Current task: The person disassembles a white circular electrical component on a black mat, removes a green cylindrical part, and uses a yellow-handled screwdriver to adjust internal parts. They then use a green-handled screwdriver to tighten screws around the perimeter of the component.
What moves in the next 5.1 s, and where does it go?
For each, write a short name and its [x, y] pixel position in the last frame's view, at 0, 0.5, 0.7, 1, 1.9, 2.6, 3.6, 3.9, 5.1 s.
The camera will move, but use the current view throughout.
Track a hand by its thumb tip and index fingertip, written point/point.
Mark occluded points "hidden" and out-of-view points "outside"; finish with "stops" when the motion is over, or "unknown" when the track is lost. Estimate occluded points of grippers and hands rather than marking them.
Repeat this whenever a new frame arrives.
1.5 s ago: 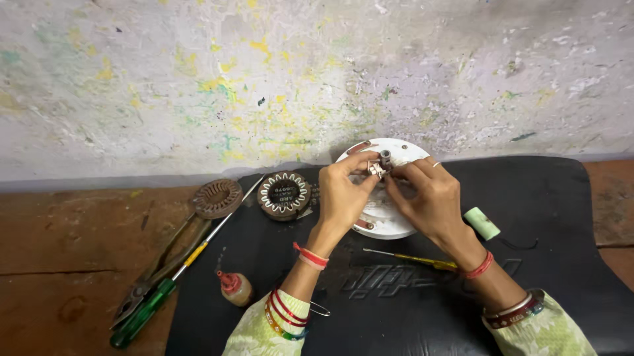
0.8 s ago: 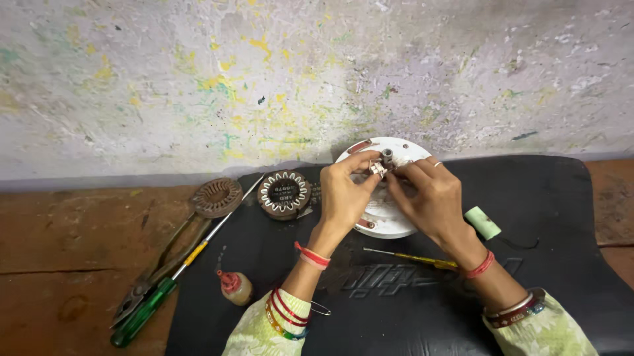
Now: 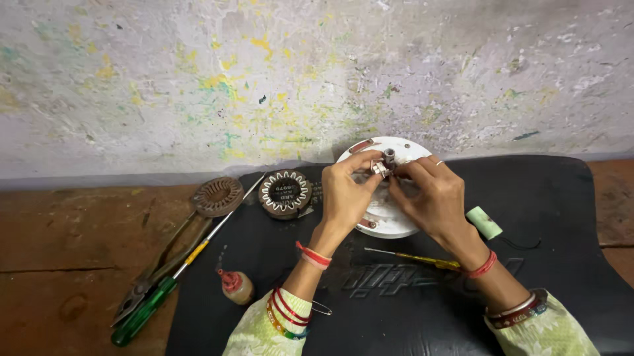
white plastic clamp with terminal block: [381, 168] [382, 169] [382, 168] [381, 169] [382, 169] [382, 169] [384, 170] [386, 170] [412, 170]
right hand: [394, 179]/[398, 172] [393, 175]/[400, 175] [392, 177]/[398, 174] [393, 178]/[399, 172] [392, 177]/[397, 173] [394, 179]/[399, 174] [396, 179]/[400, 171] [406, 173]/[414, 167] [442, 143]/[432, 160]

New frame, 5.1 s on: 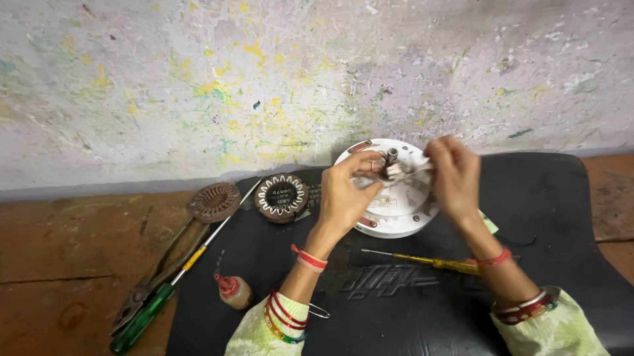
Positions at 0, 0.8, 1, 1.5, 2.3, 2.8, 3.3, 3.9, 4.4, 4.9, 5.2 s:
white plastic clamp with terminal block: [405, 170] [473, 190] [478, 206] stops
left hand: [378, 184]/[379, 156] [369, 168]/[371, 162] [369, 169]/[370, 162] [369, 168]/[370, 161] [375, 166]/[369, 159] [358, 161]/[356, 154] [370, 185]/[359, 143] [376, 187]/[366, 133] [375, 188]/[374, 139] [376, 190]/[376, 144] [377, 189]/[377, 144]
right hand: [435, 142]/[426, 159] [477, 164]/[475, 176] [482, 167]/[483, 174] [501, 195]/[501, 185] [490, 180]/[491, 178] [498, 196]/[495, 189] [467, 148]/[470, 142] [397, 175]/[399, 166] stops

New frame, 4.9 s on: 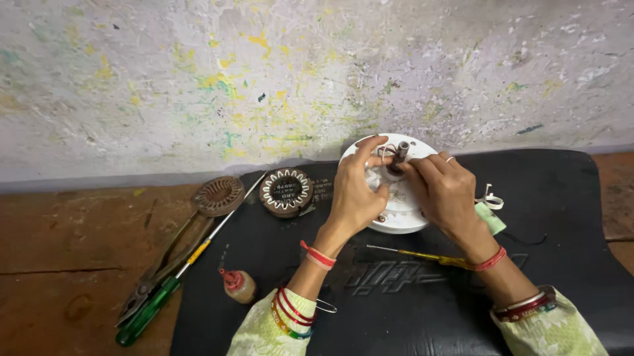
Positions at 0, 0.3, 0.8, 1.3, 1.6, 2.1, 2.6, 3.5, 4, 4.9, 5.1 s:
left hand: [384, 182]/[385, 136] [385, 181]/[386, 136] [384, 182]/[384, 136] [384, 182]/[384, 135] [384, 182]/[387, 136] [385, 181]/[387, 136] [381, 182]/[388, 136] [377, 178]/[383, 136] [337, 150]/[332, 130] [348, 153]/[345, 144] [347, 152]/[347, 149]
right hand: [404, 166]/[410, 163] [404, 166]/[409, 162] [401, 166]/[411, 164] [402, 165]/[412, 160] [402, 165]/[411, 161] [401, 164]/[412, 161] [400, 165]/[413, 162] [403, 163]/[410, 160] [402, 166]/[413, 160] [413, 158]/[422, 158] [434, 175]/[439, 179]

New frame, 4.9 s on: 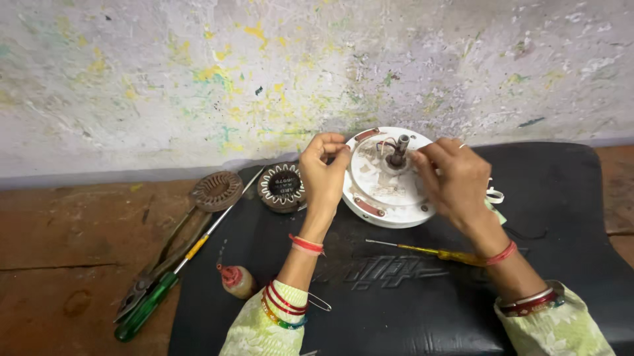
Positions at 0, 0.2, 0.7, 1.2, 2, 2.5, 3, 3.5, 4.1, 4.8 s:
yellow-handled screwdriver: [439, 253] [439, 253] [443, 254] [480, 162] [375, 93] [373, 94] [372, 94] [367, 103] [368, 104] [363, 119]
left hand: [346, 149]/[344, 140] [346, 148]/[346, 145] [333, 137]/[350, 152] [347, 140]/[359, 142] [355, 154]/[356, 143] [357, 154]/[359, 145] [357, 154]/[358, 143] [356, 155]/[357, 148] [354, 159]/[355, 148] [325, 141]/[341, 145]
right hand: [412, 154]/[421, 154] [434, 171]/[439, 175] [461, 270]/[460, 249] [503, 139]/[518, 125] [374, 74]/[399, 24] [369, 77]/[399, 22] [365, 76]/[395, 23] [358, 80]/[378, 41] [364, 76]/[376, 34] [364, 85]/[373, 62]

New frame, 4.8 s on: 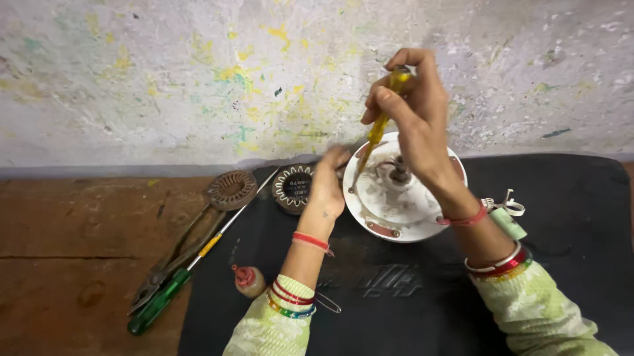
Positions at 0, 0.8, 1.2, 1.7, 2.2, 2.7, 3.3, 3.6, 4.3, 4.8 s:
white round fan motor housing: [404, 187] [412, 190] [411, 190] [414, 192] stops
yellow-handled screwdriver: [380, 124] [395, 157] [390, 165] [389, 160] [399, 156] [398, 158] [394, 164] [398, 164] [400, 162] [389, 173]
left hand: [338, 144]/[354, 149] [360, 155]/[376, 155] [367, 154]/[376, 156] [370, 155]/[379, 158] [371, 156]/[379, 157] [372, 156]/[380, 157] [373, 154]/[383, 154] [375, 154]/[382, 158] [374, 155]/[381, 162] [372, 155]/[385, 156]
right hand: [382, 90]/[392, 68] [450, 81]/[425, 109] [436, 96]/[427, 130] [437, 88]/[414, 112] [465, 84]/[440, 116] [463, 84]/[440, 116] [450, 96]/[428, 129] [452, 95]/[430, 128] [462, 92]/[434, 124] [436, 114]/[425, 149]

